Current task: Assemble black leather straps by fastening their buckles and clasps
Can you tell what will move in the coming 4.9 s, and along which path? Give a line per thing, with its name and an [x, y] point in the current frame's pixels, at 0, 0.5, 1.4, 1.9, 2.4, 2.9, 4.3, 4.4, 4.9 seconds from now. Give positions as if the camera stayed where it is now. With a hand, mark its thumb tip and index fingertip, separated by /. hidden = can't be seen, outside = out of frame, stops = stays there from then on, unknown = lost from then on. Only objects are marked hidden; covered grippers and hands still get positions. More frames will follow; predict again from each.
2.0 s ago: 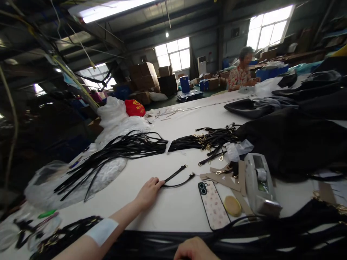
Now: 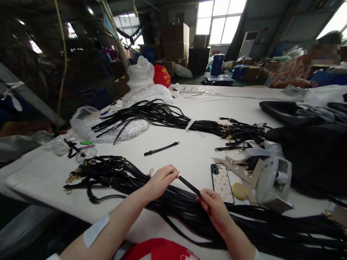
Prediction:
short black buckle strap: [167, 176] [177, 192] [190, 196] [189, 194] [190, 193] [189, 193] [195, 189] [198, 193] [196, 194]
long black leather strap: [194, 189] [197, 195] [223, 198] [221, 194] [222, 192] [222, 196] [214, 192] [211, 196] [211, 201]
left hand: [179, 172]/[175, 180] [199, 194]/[196, 203] [206, 196]/[203, 205] [205, 194]/[202, 201] [204, 192]/[203, 201] [203, 193]/[201, 201] [209, 196]/[206, 190] [211, 199]/[208, 193] [204, 190]/[202, 206]
right hand: [200, 191]/[198, 201] [200, 194]/[199, 203] [228, 195]/[218, 193] [220, 190]/[215, 190] [224, 189]/[218, 188] [216, 194]/[211, 192] [219, 192]/[218, 199] [216, 194]/[215, 201] [205, 201]/[206, 197]

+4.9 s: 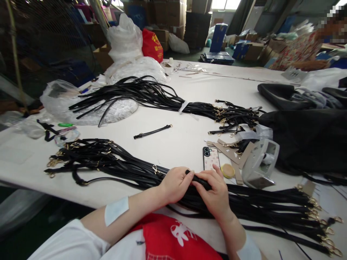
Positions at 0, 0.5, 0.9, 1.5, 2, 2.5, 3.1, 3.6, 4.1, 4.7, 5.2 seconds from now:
short black buckle strap: [185, 176] [178, 175] [169, 176] [177, 180] [177, 178] [169, 183] hidden hidden hidden hidden hidden
long black leather strap: [201, 181] [191, 182] [187, 179] [191, 182] [195, 182] [192, 190] [175, 174] hidden hidden hidden hidden
long black leather strap: hidden hidden hidden hidden hidden hidden hidden [193, 110] [190, 114] [174, 147] [173, 189]
left hand: [194, 172]/[191, 185] [187, 187]/[186, 182] [167, 182]/[171, 178] [183, 187]/[184, 180] [183, 190]/[185, 181] [169, 186]/[168, 183] [144, 166]/[146, 157] [149, 169]/[151, 158] [148, 167]/[150, 158] [172, 181]/[176, 179] [168, 191]/[168, 192]
right hand: [195, 181]/[196, 178] [190, 187]/[184, 173] [194, 182]/[189, 178] [193, 186]/[188, 184] [197, 186]/[193, 180] [189, 197]/[186, 183] [185, 182]/[182, 180] [204, 115]/[205, 113] [202, 117]/[202, 117] [214, 192]/[213, 191] [235, 173]/[223, 174]

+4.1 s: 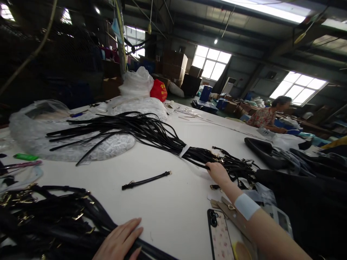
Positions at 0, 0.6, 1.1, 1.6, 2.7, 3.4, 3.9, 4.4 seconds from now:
short black buckle strap: [146, 181] [146, 181] [146, 181] [146, 181] [146, 181] [147, 180] [137, 211] [156, 234]
long black leather strap: [194, 162] [183, 217] outside outside outside outside [192, 243] [181, 253]
left hand: [137, 249]/[144, 229] outside outside outside outside [174, 176]/[170, 171] [164, 191]/[159, 202] [172, 225]/[177, 233]
right hand: [207, 169]/[206, 168] outside outside outside outside outside [201, 248]/outside outside

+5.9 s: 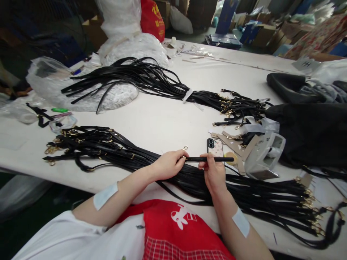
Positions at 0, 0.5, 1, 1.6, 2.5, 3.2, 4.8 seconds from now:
short black buckle strap: [182, 157] [184, 157] [184, 157] [183, 158] [191, 163] [194, 160] [205, 159]
long black leather strap: [202, 159] [203, 158] [202, 156] [202, 157] [206, 166] [202, 165] [204, 161]
left hand: [184, 159]/[189, 159] [184, 159]/[191, 159] [187, 159]/[192, 159] [186, 160]/[193, 161] [197, 168]/[197, 164] [195, 165]/[196, 161] unknown
right hand: [209, 153]/[202, 156] [196, 158]/[194, 158] [201, 155]/[196, 160] [197, 158]/[195, 159] [220, 156]/[212, 163] [206, 162]/[205, 176] [200, 159]/[200, 162]

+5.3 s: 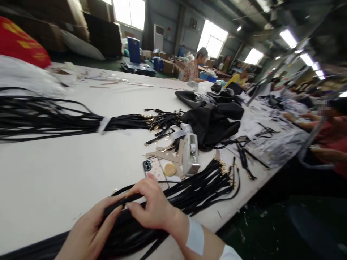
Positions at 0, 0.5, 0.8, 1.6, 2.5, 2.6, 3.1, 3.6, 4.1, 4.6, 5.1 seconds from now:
short black buckle strap: [111, 208] [112, 222] [104, 230] [81, 256] [99, 245] [100, 243] [108, 242] [108, 243] [113, 242] [55, 259] outside
long black leather strap: [130, 199] [132, 216] [130, 221] [121, 221] [123, 229] [124, 227] [126, 233] [124, 237] [125, 239] [116, 232] [106, 238]
right hand: [124, 211]/[124, 203] [124, 216]/[124, 219] [119, 225]/[124, 224] [124, 215]/[119, 228] [118, 232]/[136, 240] [121, 229]/[138, 237] [118, 235]/[134, 243] [115, 233]/[129, 247] [116, 241]/[132, 251] [116, 251]/[120, 237] [125, 244]/[118, 234]

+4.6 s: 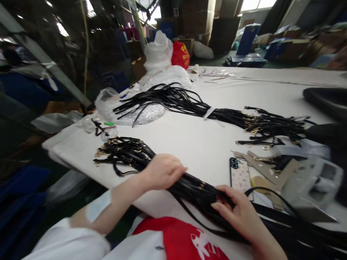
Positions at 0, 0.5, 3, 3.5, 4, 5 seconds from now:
short black buckle strap: [187, 177] [138, 145] hidden hidden hidden hidden
long black leather strap: [216, 192] [201, 189] hidden hidden hidden hidden
long black leather strap: hidden hidden [212, 193] [206, 190] [200, 188] [233, 188]
left hand: [186, 171]/[176, 179] [142, 144]/[142, 142] unknown
right hand: [210, 204]/[211, 197] [209, 204]/[206, 194] outside outside outside [192, 190]/[189, 189]

